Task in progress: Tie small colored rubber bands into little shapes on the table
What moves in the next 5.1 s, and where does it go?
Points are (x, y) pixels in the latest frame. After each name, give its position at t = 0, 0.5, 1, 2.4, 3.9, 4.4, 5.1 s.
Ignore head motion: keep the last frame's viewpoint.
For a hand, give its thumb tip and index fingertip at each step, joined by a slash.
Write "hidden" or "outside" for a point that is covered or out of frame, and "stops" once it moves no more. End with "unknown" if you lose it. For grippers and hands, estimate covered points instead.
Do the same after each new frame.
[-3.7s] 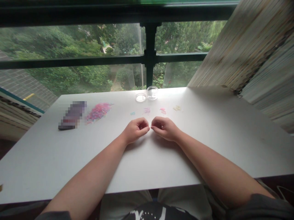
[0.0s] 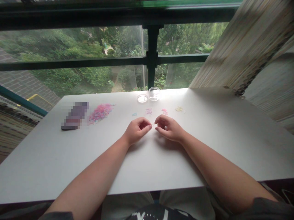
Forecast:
small yellow rubber band: (153, 125) (153, 125) (155, 123) (183, 111) (183, 109) stops
left hand: (152, 127)/(150, 128) (151, 125)/(151, 127) (148, 122)/(150, 125) (150, 124)/(150, 127) (139, 122)/(140, 124) stops
right hand: (157, 130)/(155, 125) (156, 127)/(156, 127) (158, 124)/(158, 125) (183, 112)/(184, 113) (188, 111)/(180, 105) (186, 109)/(182, 101) (185, 111)/(180, 103)

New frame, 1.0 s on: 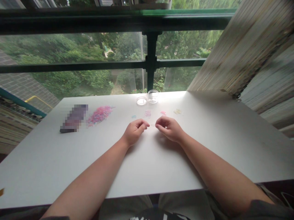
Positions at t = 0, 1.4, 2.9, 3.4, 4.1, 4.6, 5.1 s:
small yellow rubber band: (153, 126) (181, 114) stops
left hand: (146, 124)/(148, 127) (148, 127)/(148, 130) (138, 124)/(139, 126) stops
right hand: (157, 127)/(157, 127) (181, 115)/(182, 116) (186, 114)/(178, 108) (184, 112)/(180, 103) (183, 114)/(178, 106) (187, 113)/(183, 105) (182, 114)/(179, 106)

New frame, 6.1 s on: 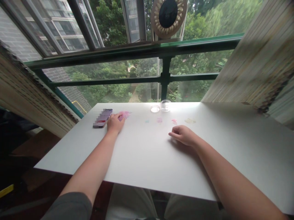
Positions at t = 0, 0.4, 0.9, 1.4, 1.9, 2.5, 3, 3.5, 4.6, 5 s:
small pink rubber band: hidden hidden (120, 116) (121, 116) (163, 129) (165, 128) stops
left hand: (124, 118)/(122, 116) (124, 118)/(123, 118) (121, 117)/(120, 117) (122, 115)/(122, 115) (163, 129)/(163, 129) (164, 129)/(164, 129) (165, 131)/(165, 131) stops
right hand: (169, 135)/(176, 138) (169, 136)/(176, 139) (170, 135)/(175, 139) (169, 135)/(173, 139) (161, 134)/(161, 133) (164, 131)/(167, 131) (166, 131)/(167, 132) (168, 132)/(168, 133) (167, 131)/(165, 132) (167, 132)/(168, 132)

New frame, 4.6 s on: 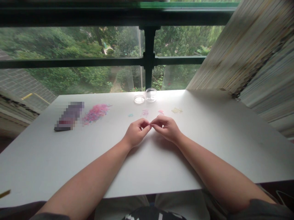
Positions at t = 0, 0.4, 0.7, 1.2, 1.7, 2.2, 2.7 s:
left hand: (151, 127)/(150, 128) (152, 126)/(152, 127) (152, 128)/(151, 128) (151, 127)/(149, 129) (147, 125)/(145, 127) (150, 127)/(149, 129) (124, 114)/(124, 114)

